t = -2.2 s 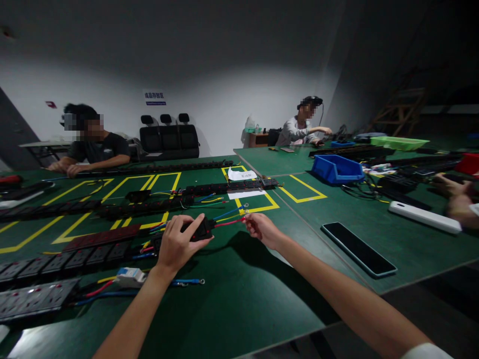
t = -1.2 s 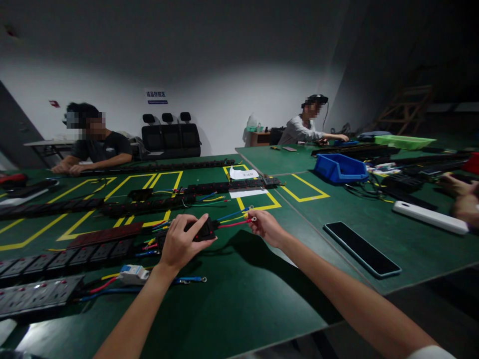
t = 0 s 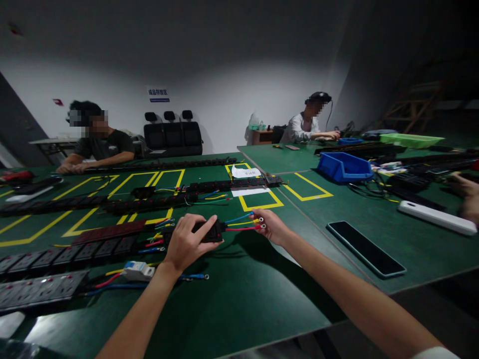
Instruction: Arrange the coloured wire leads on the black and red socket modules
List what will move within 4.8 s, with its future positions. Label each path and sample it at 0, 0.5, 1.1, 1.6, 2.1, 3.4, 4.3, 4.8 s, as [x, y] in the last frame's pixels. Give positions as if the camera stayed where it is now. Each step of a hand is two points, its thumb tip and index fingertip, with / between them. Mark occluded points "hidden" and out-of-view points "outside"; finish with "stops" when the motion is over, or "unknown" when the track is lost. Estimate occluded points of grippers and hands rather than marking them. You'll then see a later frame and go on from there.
left hand: [218, 238]/[216, 217] [213, 233]/[208, 213] stops

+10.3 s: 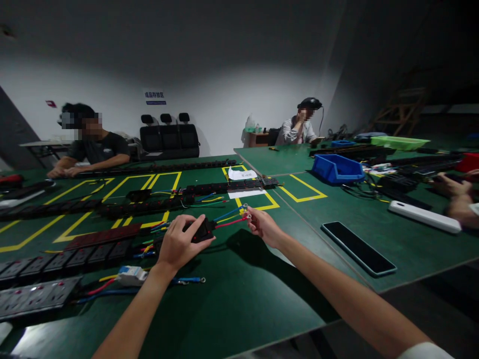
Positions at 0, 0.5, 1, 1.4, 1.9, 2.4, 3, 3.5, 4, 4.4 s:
black socket module with coloured wire leads: [201, 231] [200, 230] [203, 235] [201, 231] [197, 229] [197, 228] [197, 228] [196, 227] stops
left hand: [210, 235]/[204, 216] [209, 233]/[203, 215] [212, 239]/[208, 217] [209, 235]/[203, 217] [205, 232]/[199, 215] [205, 232]/[199, 216] [205, 233]/[197, 217] [204, 230]/[195, 214] stops
right hand: [245, 208]/[245, 217] [246, 211]/[243, 219] [247, 216]/[250, 221] [244, 215]/[245, 219] [237, 226]/[243, 232] [238, 227]/[242, 235] [239, 230]/[243, 235] [238, 230]/[242, 236] [236, 231]/[241, 237] [234, 235]/[241, 241]

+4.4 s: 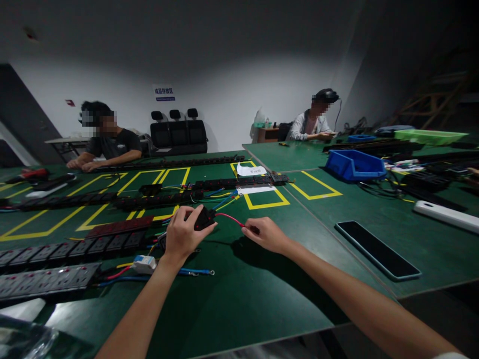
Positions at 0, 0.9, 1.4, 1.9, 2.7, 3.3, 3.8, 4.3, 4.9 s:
black socket module with coloured wire leads: [203, 218] [204, 220] [204, 221] [205, 221] [204, 221] [205, 221] [209, 224] [218, 231] [222, 232]
left hand: [212, 222]/[202, 207] [212, 223]/[204, 208] [212, 224]/[204, 209] [212, 224]/[204, 208] [212, 225]/[203, 208] [215, 223]/[205, 207] [221, 226]/[210, 208] [228, 236]/[223, 216] [231, 236]/[224, 216]
right hand: [243, 230]/[249, 237] [243, 230]/[249, 236] [243, 230]/[249, 237] [244, 230]/[250, 236] [243, 231]/[247, 238] [253, 215]/[250, 206] [246, 216]/[239, 217] [243, 219]/[249, 232] [239, 222]/[245, 237]

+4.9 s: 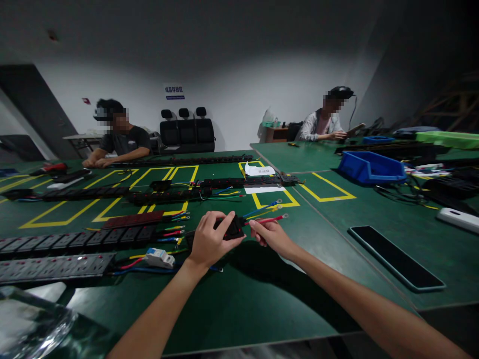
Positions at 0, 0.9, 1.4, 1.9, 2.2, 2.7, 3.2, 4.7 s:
right hand: [249, 221]/[253, 236] [253, 216]/[261, 237] [250, 215]/[257, 234] [250, 217]/[251, 230] [254, 214]/[252, 228] [254, 213]/[256, 227] [249, 219]/[247, 225] [250, 220]/[244, 222]

